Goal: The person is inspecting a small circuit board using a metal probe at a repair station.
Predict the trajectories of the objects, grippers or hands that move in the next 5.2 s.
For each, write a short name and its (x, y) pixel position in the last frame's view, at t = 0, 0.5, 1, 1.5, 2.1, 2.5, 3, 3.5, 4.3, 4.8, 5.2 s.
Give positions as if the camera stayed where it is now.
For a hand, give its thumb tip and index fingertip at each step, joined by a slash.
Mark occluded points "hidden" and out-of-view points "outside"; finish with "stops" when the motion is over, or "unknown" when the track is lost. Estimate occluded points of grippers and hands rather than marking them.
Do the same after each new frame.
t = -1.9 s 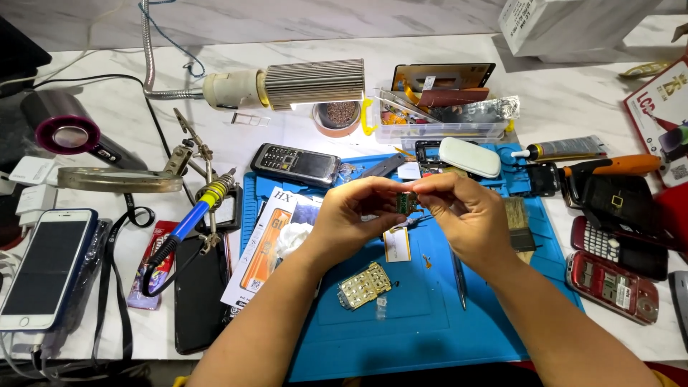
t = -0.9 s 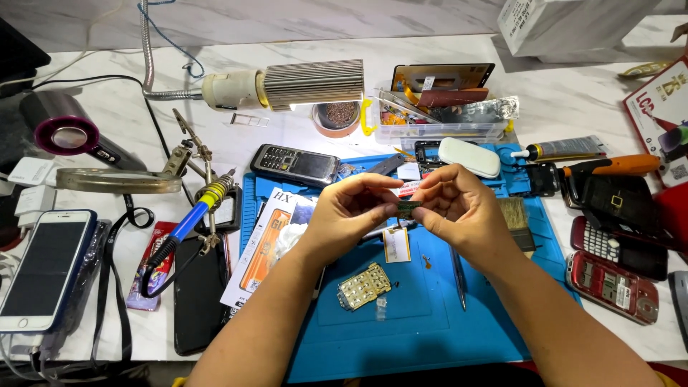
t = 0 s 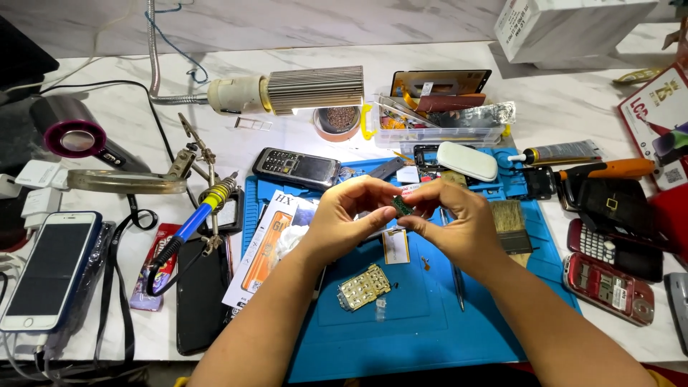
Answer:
small green circuit board: (401, 205) (401, 206) (403, 207) (398, 204) (424, 177) (435, 170) (424, 181) (419, 185) stops
gold keypad circuit board: (363, 288) (363, 288) (363, 288) (363, 288) (363, 288) (363, 288) (363, 288) (363, 288) (377, 274) (413, 252) (414, 247)
small white LCD panel with orange edge: (396, 247) (396, 247) (396, 247) (396, 247) (396, 247) (396, 247) (396, 247) (393, 250) (408, 212) (428, 169) (425, 174)
left hand: (400, 214)/(402, 192) (396, 214)/(397, 191) (397, 226)/(403, 187) (388, 214)/(392, 182) (387, 202)/(385, 165) (388, 211)/(390, 196) (377, 213)/(382, 208) (367, 203)/(375, 197) (376, 295)/(383, 256) (401, 257)/(419, 216) (399, 254)/(414, 211)
right hand: (398, 219)/(407, 197) (398, 216)/(405, 202) (405, 213)/(411, 197) (402, 215)/(407, 204) (433, 180)/(437, 174) (448, 176)/(447, 171) (443, 179)/(433, 172) (393, 246)/(391, 227) (414, 202)/(405, 183) (442, 177)/(437, 155) (447, 178)/(448, 146)

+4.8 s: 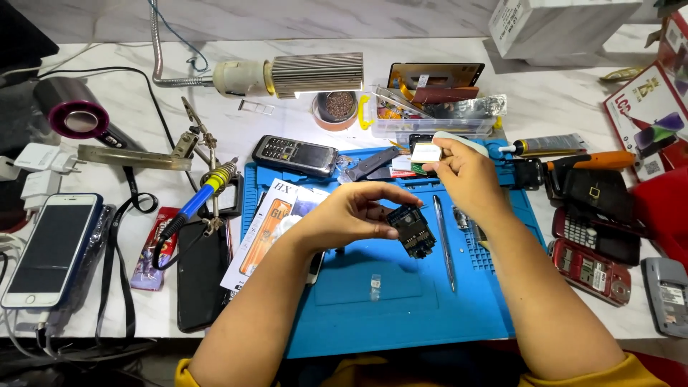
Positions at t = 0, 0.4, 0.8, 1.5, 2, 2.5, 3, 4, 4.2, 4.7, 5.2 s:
gold keypad circuit board: (412, 230) (413, 225) (412, 199) (415, 230) (409, 236) (411, 208) (402, 200) (398, 191) (375, 178) (330, 155) (358, 172)
left hand: (401, 235)/(418, 196) (399, 232)/(413, 190) (401, 217)/(402, 172) (396, 223)/(396, 194) (396, 238)/(406, 181) (393, 187)/(389, 195) (381, 174)/(385, 190) (393, 195)/(394, 179) (376, 180)/(377, 170) (324, 151)/(330, 143) (361, 169)/(361, 164)
right hand: (439, 163)/(434, 142) (444, 164)/(445, 132) (421, 183)/(408, 205) (430, 232)/(425, 247) (421, 230)/(418, 254) (422, 189)/(400, 210) (421, 196)/(414, 192) (416, 195)/(414, 186) (435, 171)/(433, 165) (408, 188)/(398, 175) (450, 138)/(445, 136)

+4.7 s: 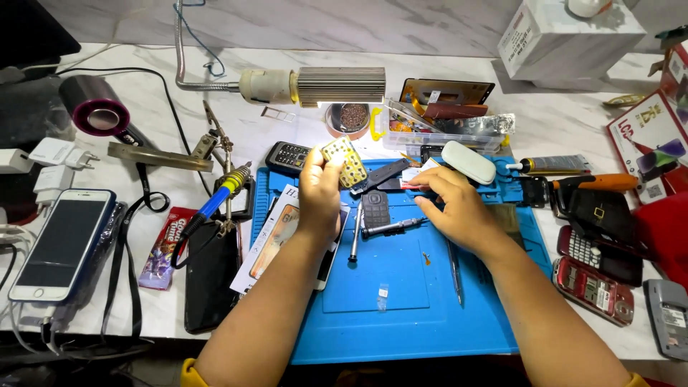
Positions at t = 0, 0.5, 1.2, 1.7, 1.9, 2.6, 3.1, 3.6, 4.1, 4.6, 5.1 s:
gold keypad circuit board: (345, 162) (373, 180) (367, 182) (370, 182) (371, 182) (378, 181) (423, 168) (430, 185) (395, 174) (405, 175) (406, 178)
long metal probe: (414, 119) (414, 119) (414, 119) (406, 110) (408, 106) (528, 237) (516, 261) (516, 263) (429, 204) (458, 177) (502, 181)
left hand: (340, 159)/(345, 151) (374, 177)/(373, 173) (370, 183)/(368, 181) (370, 184)/(369, 182) (372, 183)/(370, 182) (381, 184)/(378, 176) (425, 169)/(421, 164) (429, 181)/(427, 174) (393, 168)/(397, 157) (396, 172)/(402, 156) (396, 170)/(405, 156)
right hand: (419, 198)/(409, 185) (461, 151)/(457, 149) (437, 150)/(436, 153) (417, 129)/(417, 119) (416, 118)/(416, 114) (542, 260)/(549, 258) (551, 290)/(549, 285) (550, 290)/(551, 287) (443, 192)/(434, 179) (441, 173)/(440, 159) (470, 161)/(480, 164)

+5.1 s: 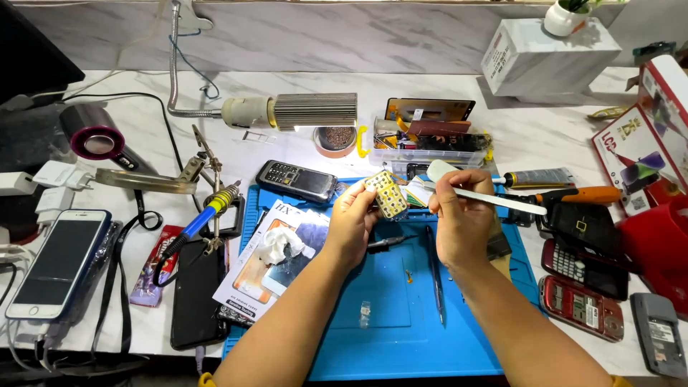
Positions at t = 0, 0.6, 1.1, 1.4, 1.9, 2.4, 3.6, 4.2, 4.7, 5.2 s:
gold keypad circuit board: (387, 195) (393, 199) (399, 203) (399, 203) (400, 204) stops
long metal probe: (480, 197) (452, 199) (463, 214) (456, 218) (453, 221) (459, 224) (465, 227) (461, 225) (459, 226) (465, 235)
left hand: (376, 187)/(386, 174) (388, 192)/(393, 181) (398, 200)/(400, 187) (401, 200)/(402, 186) (400, 202)/(402, 187) stops
right hand: (444, 179)/(455, 181) (414, 193)/(425, 183) (423, 198)/(435, 197) (421, 200)/(433, 200) (416, 203)/(429, 204) (422, 204)/(434, 203) (428, 204)/(443, 204) (426, 203)/(441, 203) (427, 201)/(438, 202) (423, 209)/(440, 210)

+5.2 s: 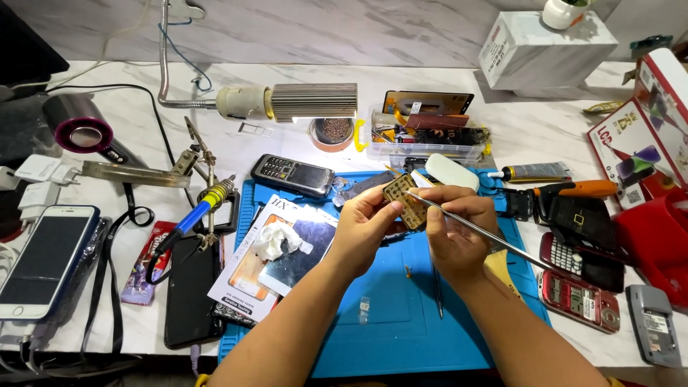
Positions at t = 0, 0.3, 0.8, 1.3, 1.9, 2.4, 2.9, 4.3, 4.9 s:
long metal probe: (477, 230) (479, 231) (475, 235) (477, 241) (475, 237) (474, 237) (469, 234) (476, 235) (493, 235)
left hand: (403, 201)/(407, 181) (402, 202)/(406, 180) (402, 202)/(406, 179) (413, 212)/(415, 182) (416, 212)/(419, 190) (416, 214)/(418, 190) (417, 213)/(419, 191) (414, 212)/(417, 187) (408, 209)/(411, 183)
right hand: (427, 204)/(444, 206) (428, 206)/(444, 208) (430, 208)/(444, 209) (427, 210)/(444, 212) (426, 207)/(440, 213) (425, 207)/(439, 212) (421, 207)/(435, 211) (425, 209)/(439, 214) (446, 202)/(462, 203)

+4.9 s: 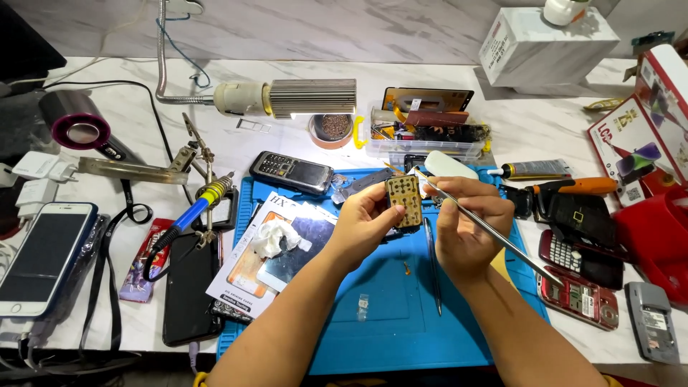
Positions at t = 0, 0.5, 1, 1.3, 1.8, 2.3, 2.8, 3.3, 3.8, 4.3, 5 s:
gold keypad circuit board: (404, 201) (404, 201) (405, 201) (404, 201) (399, 197) (398, 197) (395, 195) (393, 193) stops
long metal probe: (492, 232) (482, 226) (481, 227) (480, 226) (479, 230) (477, 229) (478, 231) (475, 232) (475, 232) (475, 238) (478, 241)
left hand: (407, 206)/(410, 180) (407, 207)/(408, 180) (406, 207)/(409, 181) (407, 208)/(409, 182) (400, 202)/(406, 178) (401, 201)/(405, 178) (398, 200)/(402, 178) (398, 199)/(398, 174) (396, 198)/(399, 175) stops
right hand: (446, 198)/(461, 200) (437, 192)/(448, 194) (436, 194)/(447, 195) (435, 195)/(444, 195) (431, 197)/(442, 200) (431, 197)/(440, 200) (428, 200)/(440, 205) (424, 200)/(434, 206) (424, 199)/(435, 209) (426, 204)/(437, 214) (427, 210)/(438, 216)

